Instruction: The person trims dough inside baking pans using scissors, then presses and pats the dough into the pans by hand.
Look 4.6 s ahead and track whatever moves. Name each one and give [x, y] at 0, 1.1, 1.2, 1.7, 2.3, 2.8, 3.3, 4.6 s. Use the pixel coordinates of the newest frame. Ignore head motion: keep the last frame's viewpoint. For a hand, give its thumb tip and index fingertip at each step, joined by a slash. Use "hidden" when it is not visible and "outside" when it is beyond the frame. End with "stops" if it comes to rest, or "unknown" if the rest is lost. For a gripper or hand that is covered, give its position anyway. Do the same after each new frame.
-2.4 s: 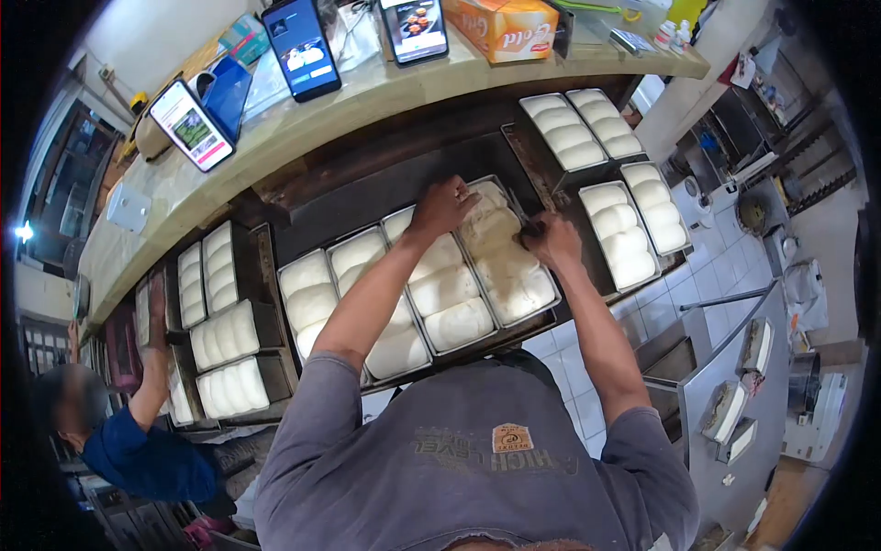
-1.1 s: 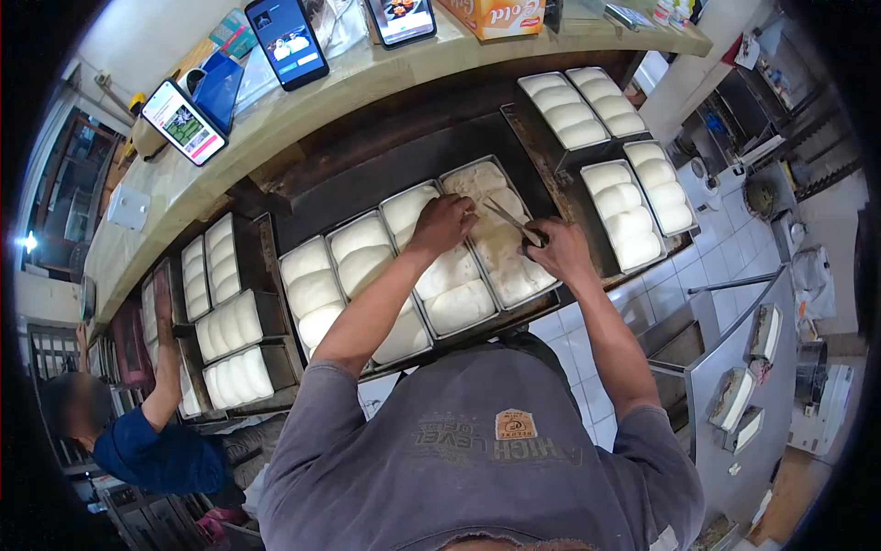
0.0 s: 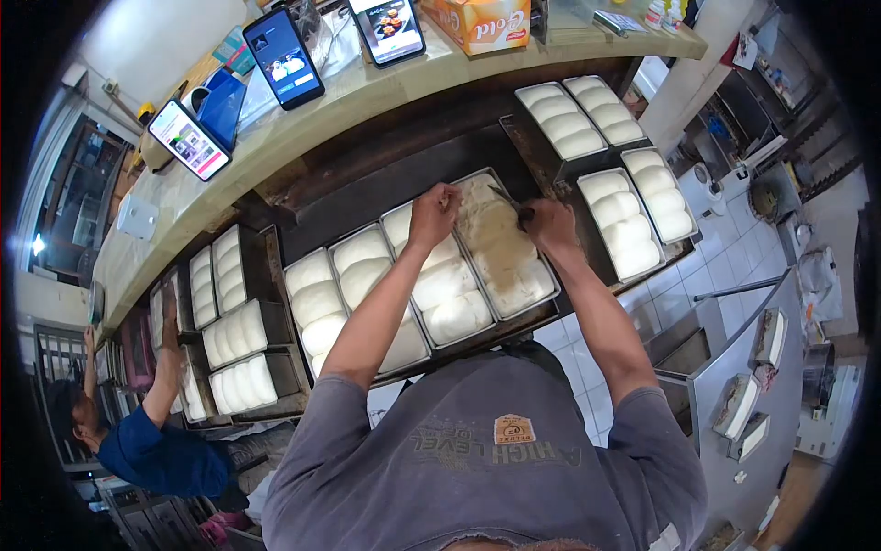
black-handled metal scissors: [513, 204] [535, 200] [538, 201] [529, 195] [502, 183] [495, 235] stops
small dough trimmings: hidden hidden hidden hidden [443, 184] [439, 213] [444, 222] [449, 219]
left hand: [458, 197]/[458, 198] [482, 186]/[477, 176] [484, 186]/[479, 176] [474, 175]/[470, 175] [450, 183]/[457, 183] [439, 217]/[446, 228] [446, 224]/[449, 219] [449, 210]/[451, 217]
right hand: [525, 219]/[527, 208] [546, 225]/[548, 207] [548, 229]/[552, 210] [540, 213]/[539, 196] [518, 205]/[513, 188] [513, 250]/[513, 234] [508, 249]/[507, 242] [505, 248]/[501, 228]

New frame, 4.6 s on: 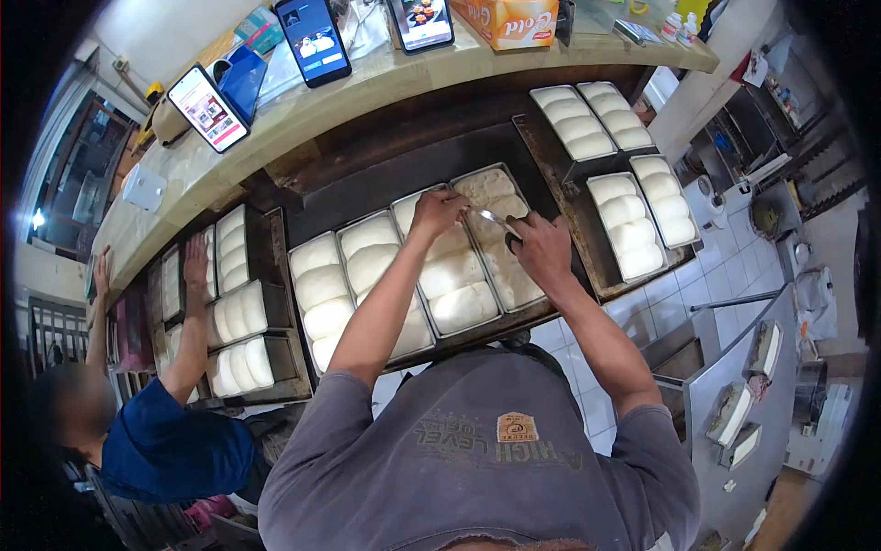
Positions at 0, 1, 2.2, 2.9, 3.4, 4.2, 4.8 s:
black-handled metal scissors: [502, 226] [569, 315] [524, 310] [580, 412] [645, 529] outside [700, 533]
small dough trimmings: [461, 209] [489, 309] [465, 347] [540, 381] [652, 485] [704, 488] [728, 488]
left hand: [462, 201]/[464, 207] [485, 289]/[496, 302] [462, 329]/[476, 330] [549, 372]/[555, 370] [665, 481]/[666, 482] [736, 505]/[739, 503] [704, 516]/[712, 512]
right hand: [515, 241]/[512, 221] [572, 339]/[581, 311] [528, 339]/[531, 319] [565, 429]/[584, 415] [632, 533]/[644, 530] outside [695, 535]/[696, 537]

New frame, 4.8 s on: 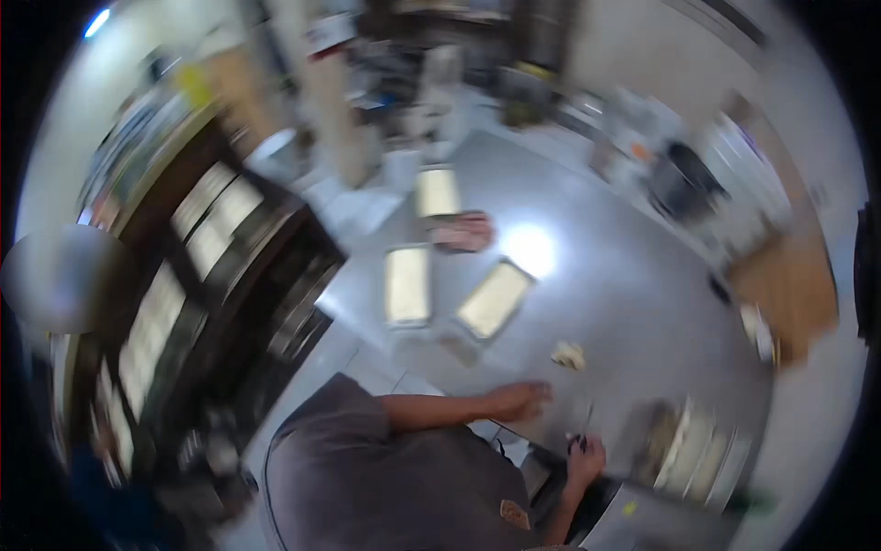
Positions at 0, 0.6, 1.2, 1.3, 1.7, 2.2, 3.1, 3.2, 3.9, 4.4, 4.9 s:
black-handled metal scissors: [582, 433] [577, 409] hidden hidden hidden hidden hidden hidden hidden hidden hidden
left hand: [535, 413]/[548, 399] [417, 449]/[422, 440] [243, 441]/[246, 433] [227, 447]/[231, 440] [216, 466]/[226, 469] [218, 465]/[221, 464] [207, 453]/[212, 454] [207, 453]/[211, 454] [217, 460]/[220, 460] stops
right hand: [571, 441]/[583, 441] [565, 412]/[566, 406] [246, 410]/[247, 407] [225, 403]/[227, 400] [127, 322]/[129, 320] [75, 215]/[74, 211] [82, 216]/[80, 212] [79, 217]/[78, 212] [84, 284]/[74, 277] [69, 288]/[61, 282] [53, 291]/[52, 286]

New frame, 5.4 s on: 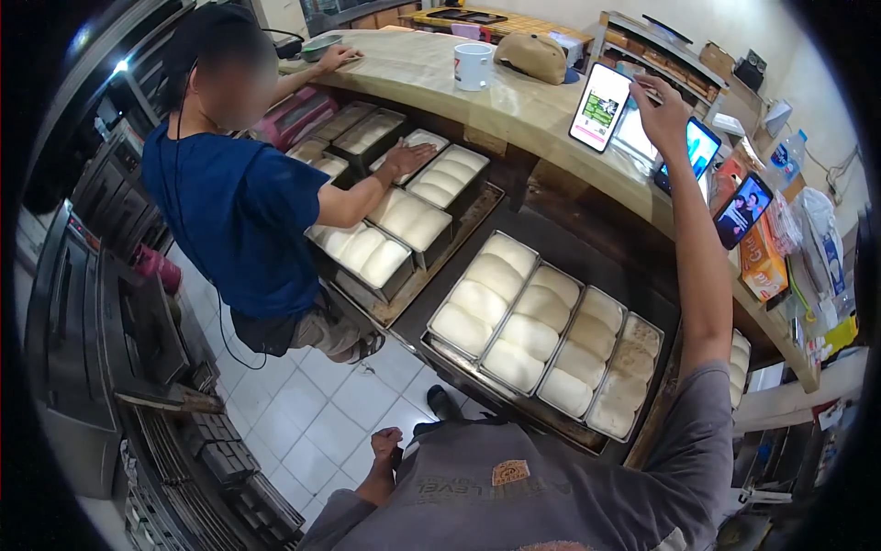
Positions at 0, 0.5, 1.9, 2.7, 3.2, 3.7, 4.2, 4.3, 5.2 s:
left hand: [391, 430]/[393, 426] [407, 385]/[410, 387] [401, 370]/[406, 366] [583, 408]/[585, 415] [638, 501]/[638, 501] outside outside outside [547, 511]/[553, 501]
right hand: [633, 89]/[634, 79] [554, 312]/[551, 305] [639, 90]/[643, 81] [594, 415]/[601, 406] [653, 545]/[654, 543] outside outside outside [637, 466]/[650, 449]

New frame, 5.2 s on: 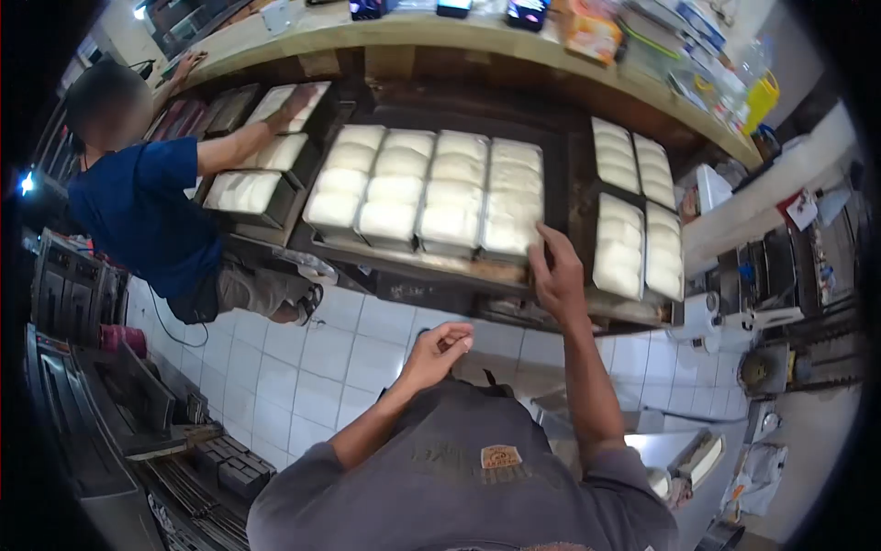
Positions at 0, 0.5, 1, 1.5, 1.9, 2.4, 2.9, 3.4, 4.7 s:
left hand: [467, 344]/[470, 331] [354, 274]/[353, 264] [365, 240]/[366, 230] [301, 232]/[305, 222] [293, 231]/[299, 219] [298, 231]/[304, 219] [289, 233]/[294, 221] [278, 234]/[282, 221] [273, 239]/[278, 228]
right hand: [535, 251]/[541, 228] [436, 152]/[450, 134] [427, 154]/[446, 137] [378, 149]/[396, 128] [373, 166]/[388, 146] [369, 194]/[382, 170] [376, 157]/[393, 139] [327, 141]/[340, 121] [311, 162]/[328, 138]

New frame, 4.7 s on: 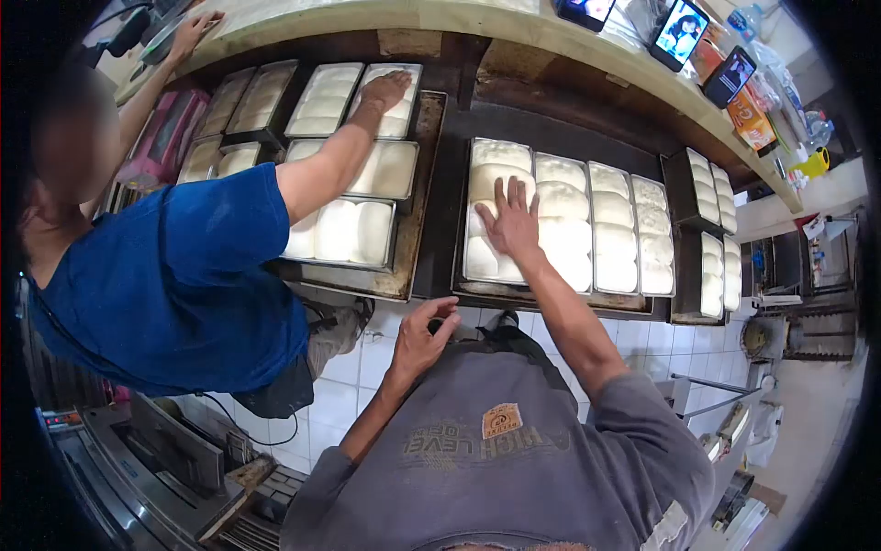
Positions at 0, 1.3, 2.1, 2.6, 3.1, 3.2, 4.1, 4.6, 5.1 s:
left hand: [454, 322]/[454, 303] [463, 325]/[463, 306] [486, 314]/[486, 296] [493, 314]/[494, 297] [493, 314]/[494, 296] [500, 312]/[501, 294] [574, 308]/[570, 292] [582, 308]/[581, 291] unknown
right hand: [480, 203]/[502, 172] [484, 220]/[504, 187] [548, 251]/[568, 219] unknown

